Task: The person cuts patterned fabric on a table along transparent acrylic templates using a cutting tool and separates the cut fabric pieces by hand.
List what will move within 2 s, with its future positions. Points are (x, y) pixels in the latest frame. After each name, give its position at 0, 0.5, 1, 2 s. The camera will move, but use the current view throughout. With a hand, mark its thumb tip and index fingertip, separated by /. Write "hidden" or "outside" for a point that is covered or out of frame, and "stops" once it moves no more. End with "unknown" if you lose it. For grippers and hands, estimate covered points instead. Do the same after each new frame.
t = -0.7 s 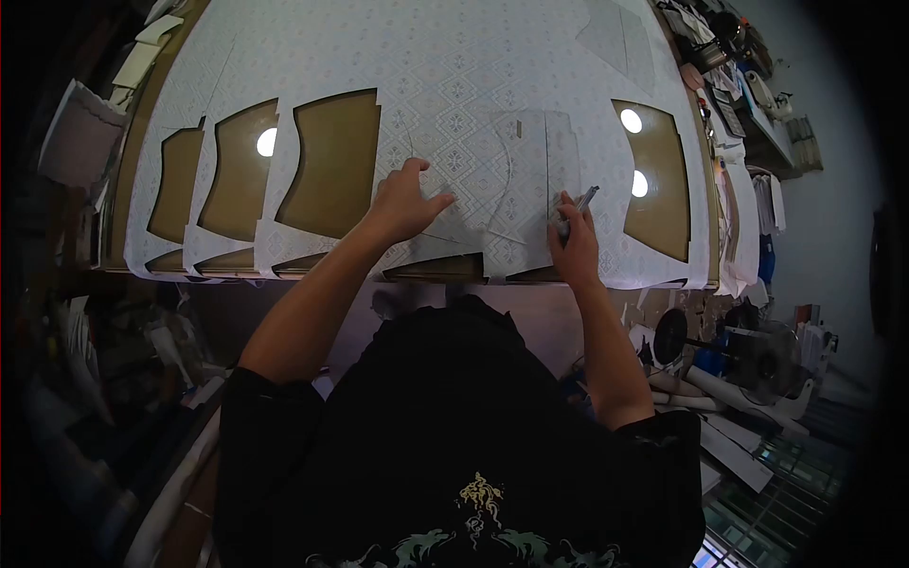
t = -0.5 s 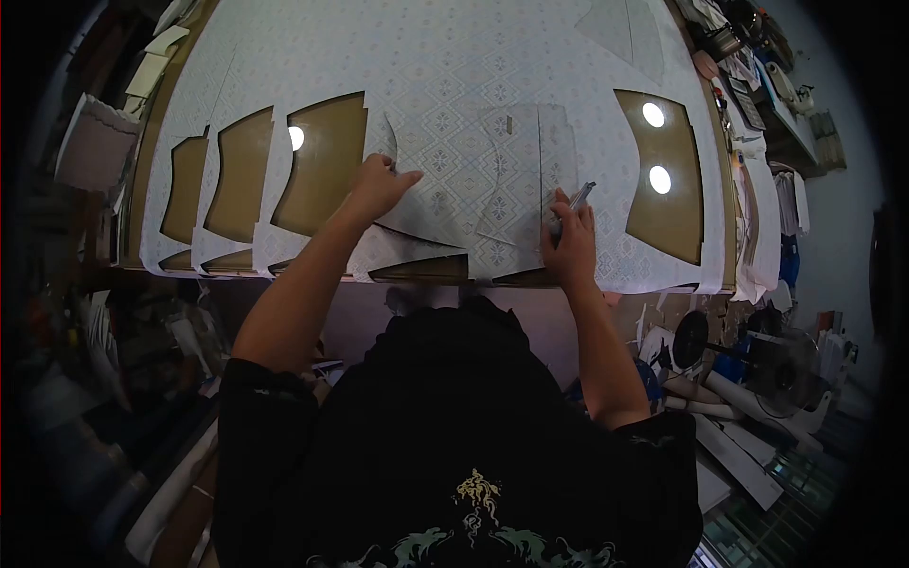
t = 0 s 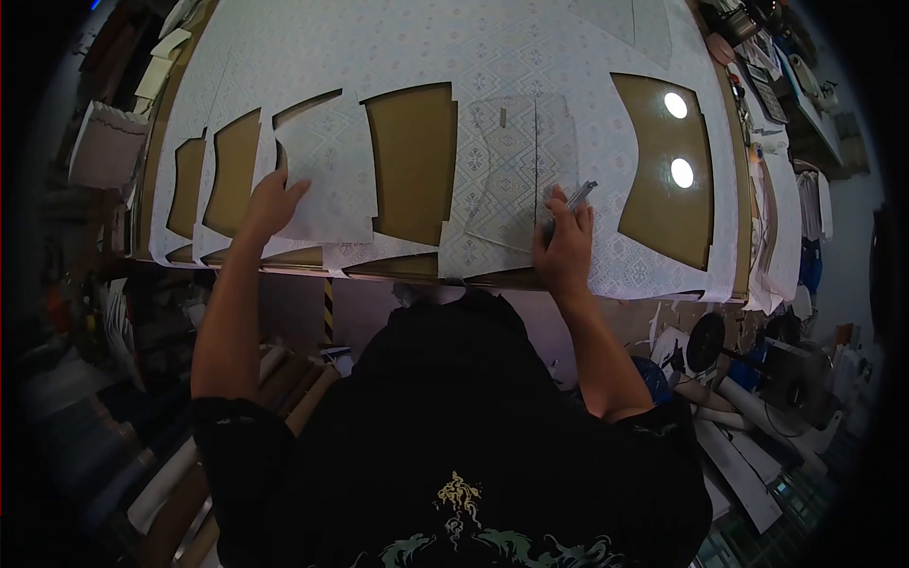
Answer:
cut patterned white fabric piece: (328, 170) (325, 171) (248, 128) hidden
gray utility knife: (574, 203) (578, 203) (509, 211) (446, 203)
left hand: (310, 178)/(294, 184) (297, 183)/(286, 183) (225, 152)/(225, 146) (373, 163)/(370, 124)
right hand: (542, 231)/(549, 202) (521, 228)/(550, 200) (477, 229)/(488, 206) (413, 228)/(419, 214)

